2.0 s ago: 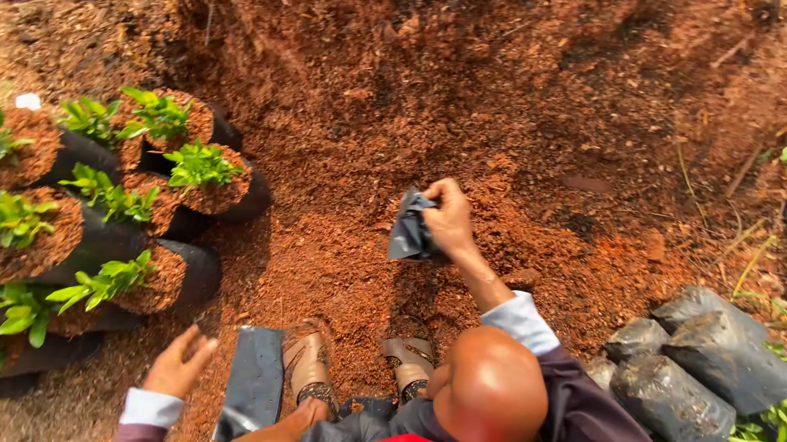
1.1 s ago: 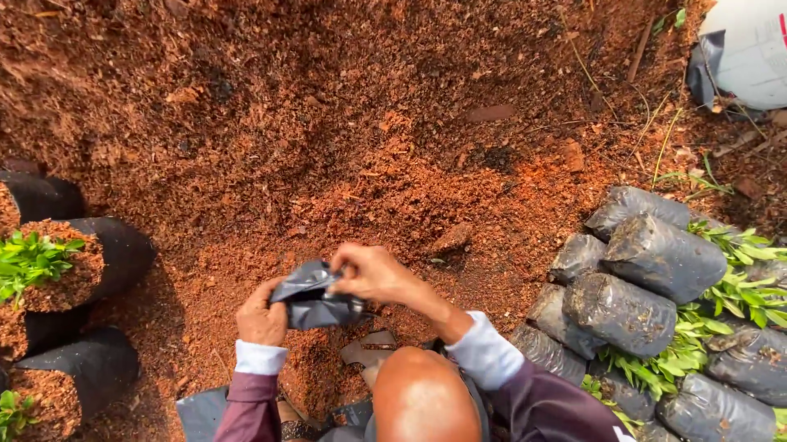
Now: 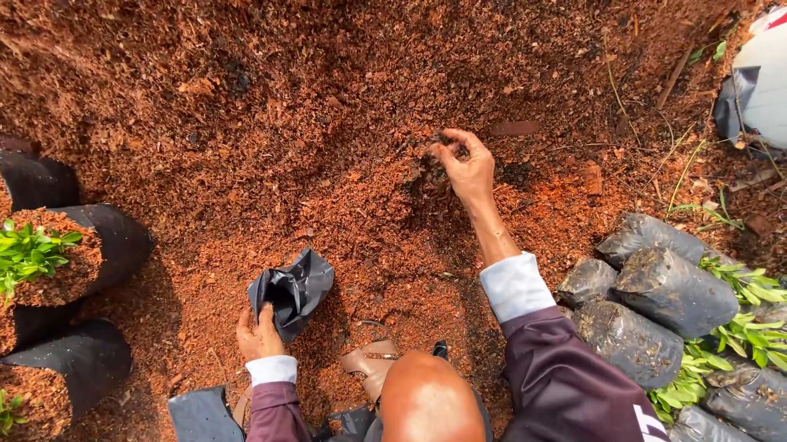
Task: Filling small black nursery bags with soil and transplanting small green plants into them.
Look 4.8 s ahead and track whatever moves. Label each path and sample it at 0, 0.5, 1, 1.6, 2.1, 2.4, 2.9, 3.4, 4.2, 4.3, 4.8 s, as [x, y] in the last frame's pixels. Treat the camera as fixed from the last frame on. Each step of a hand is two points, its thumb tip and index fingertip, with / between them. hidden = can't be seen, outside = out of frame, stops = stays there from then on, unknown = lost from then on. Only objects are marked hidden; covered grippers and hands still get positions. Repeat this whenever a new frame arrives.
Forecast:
black plastic nursery bag: [291, 292] [289, 297] [288, 297] [306, 285] [286, 290] [305, 278] [317, 289] [319, 301] [309, 289] [309, 283] [304, 293]
left hand: [266, 309]/[251, 310] [266, 321]/[257, 310] [267, 318]/[249, 309] [292, 312]/[278, 300] [309, 330]/[294, 311] [304, 340]/[288, 313] [317, 313]/[294, 313] [296, 318]/[276, 317] [288, 312]/[279, 311] [288, 309]/[270, 308] [286, 304]/[276, 307]
right hand: [439, 151]/[444, 133] [486, 135]/[506, 103] [538, 67]/outside [389, 219]/[371, 189] [294, 314]/[292, 306] [309, 296]/[317, 280] [414, 191]/[441, 177] outside [425, 57]/[473, 10] [390, 132]/[427, 75] [368, 255]/[407, 186]

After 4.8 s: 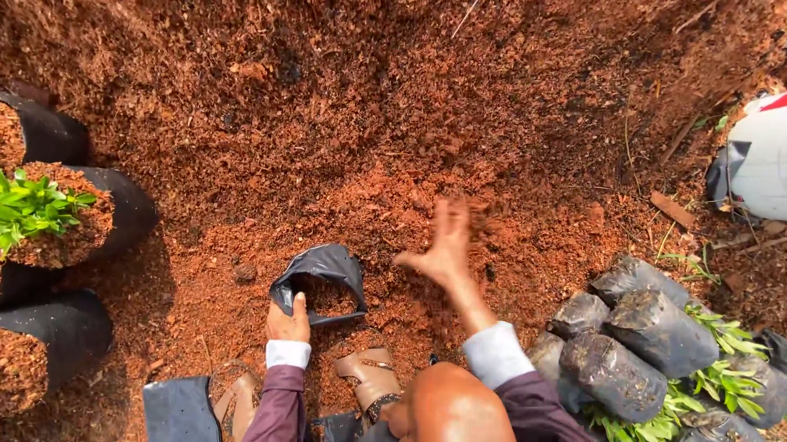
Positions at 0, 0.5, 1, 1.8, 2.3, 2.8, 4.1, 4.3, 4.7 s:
black plastic nursery bag: [320, 285] [319, 282] [319, 276] [313, 282] [295, 270] [245, 269] [281, 304] [298, 297] [277, 298]
left hand: [301, 293]/[288, 295] [290, 299]/[283, 285] [292, 310]/[273, 285] [279, 309]/[263, 287] [257, 300]/[246, 258] [203, 317]/[203, 258] [249, 280]/[251, 280] [236, 279]/[240, 280] [239, 302]/[230, 275]
right hand: [397, 255]/[442, 195] [383, 251]/[365, 231] [401, 256]/[456, 230] [351, 299]/[348, 276] [340, 336]/[328, 317] [304, 360]/[284, 346] [301, 281]/[301, 259] [357, 301]/[368, 293] [325, 284]/[333, 295]

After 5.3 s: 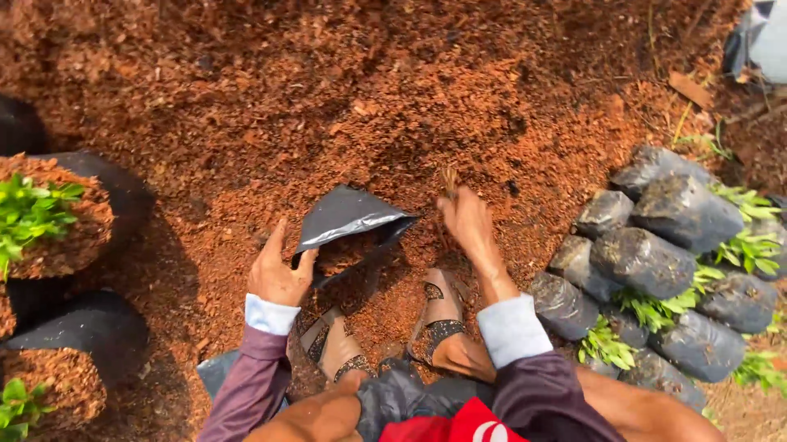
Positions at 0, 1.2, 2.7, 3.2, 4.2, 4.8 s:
black plastic nursery bag: [349, 236] [349, 259] [366, 245] [364, 259] [415, 242] [332, 375]
green seedling with root ball: [750, 243] [750, 243] [750, 243] [750, 243] [750, 243] [783, 243]
left hand: [314, 251]/[282, 219] [301, 227]/[290, 203] [330, 220]/[330, 197] [337, 227]/[337, 194] [315, 215]/[308, 193] [254, 213]/[233, 191]
right hand: [432, 203]/[443, 191] [444, 187]/[472, 181] [320, 264]/[324, 237] [327, 262]/[325, 244] [440, 239]/[431, 217] [714, 211]/[736, 227]

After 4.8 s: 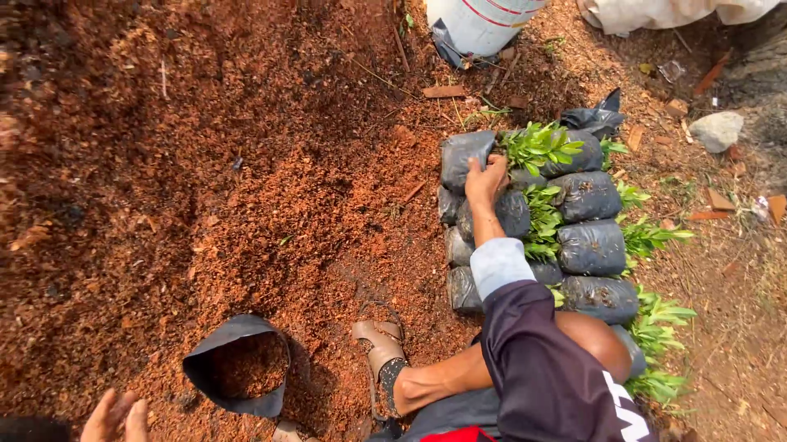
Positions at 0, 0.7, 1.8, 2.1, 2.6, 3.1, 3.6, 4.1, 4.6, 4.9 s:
green seedling with root ball: [523, 150] [110, 373] outside outside outside outside outside outside [233, 433] [241, 437]
small gray-black plastic seedling bag: [469, 160] [211, 375] [148, 394] [158, 434] [204, 330] outside hidden hidden hidden hidden
left hand: [138, 403]/[110, 398] outside/[87, 410] outside/[66, 441] outside [172, 431]/[158, 412] [243, 284]/[214, 244] outside outside/[220, 419] [203, 425]/[224, 406] [228, 423]/[227, 415]
right hand: [473, 159]/[495, 159] [294, 276]/[285, 221] [167, 415]/[152, 413] outside/[147, 424] [251, 413]/[203, 417] outside [210, 378]/[194, 394] [240, 385]/[229, 415] [240, 380]/[238, 395] [231, 419]/[230, 390]

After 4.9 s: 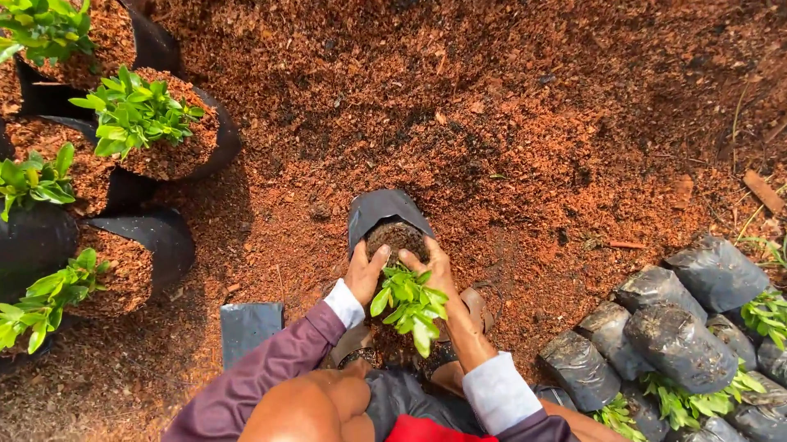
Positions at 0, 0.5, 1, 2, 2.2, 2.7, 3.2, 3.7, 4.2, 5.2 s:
black plastic nursery bag: [389, 227] [394, 224] [380, 228] [380, 234] [377, 231] [392, 235] [371, 228] [372, 232] [381, 233] [373, 226]
green seedling with root ball: [402, 273] [391, 262] [383, 286] [383, 286] [383, 286] [405, 293] [385, 282] stops
left hand: [386, 245]/[380, 235] [374, 234]/[356, 202] [352, 213]/[344, 189] [350, 212]/[362, 188] [354, 229]/[351, 211] [344, 269]/[341, 273] [369, 261]/[317, 221] [362, 253]/[332, 216] [357, 241]/[347, 214] [386, 256]/[377, 223]
right hand: [401, 251]/[410, 229] [466, 207]/[484, 191] [422, 185]/[441, 150] [372, 242]/[373, 210] [390, 233]/[389, 196] [445, 239]/[449, 243] [428, 185]/[393, 156] [383, 250]/[371, 206] [381, 253]/[369, 208] [396, 232]/[400, 208]

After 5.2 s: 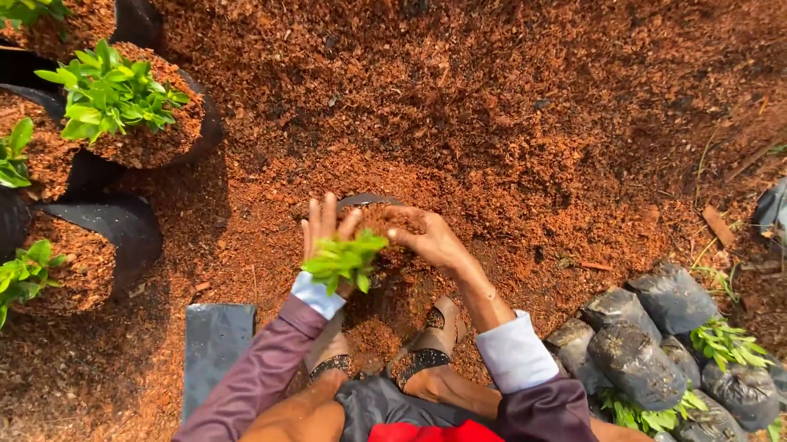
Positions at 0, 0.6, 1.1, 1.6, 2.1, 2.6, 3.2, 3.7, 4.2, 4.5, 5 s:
black plastic nursery bag: [366, 231] [360, 242] [366, 244] [365, 240] [366, 237] [372, 246] [378, 237] [380, 245] [358, 237] [358, 237] [364, 245]
green seedling with root ball: [347, 258] [353, 279] [381, 294] [385, 271] [385, 271] [402, 278] [400, 281] [403, 288] [371, 266] [371, 266] [344, 294]
left hand: [376, 262]/[374, 228] [366, 293]/[328, 223] [318, 251]/[315, 240] [311, 218]/[309, 202] [322, 212]/[322, 196] [335, 233]/[331, 224] [359, 243]/[343, 220] [340, 250]/[334, 230] [292, 256]/[283, 237] [303, 230]/[307, 214] [316, 240]/[330, 236]
right hand: [389, 239]/[393, 214] [388, 221]/[381, 211] [413, 245]/[416, 243] [417, 244]/[424, 229] [391, 247]/[402, 213] [384, 233]/[383, 211] [390, 233]/[402, 205] [433, 257]/[435, 250] [412, 242]/[387, 189] [420, 256]/[430, 228] [365, 272]/[387, 217]

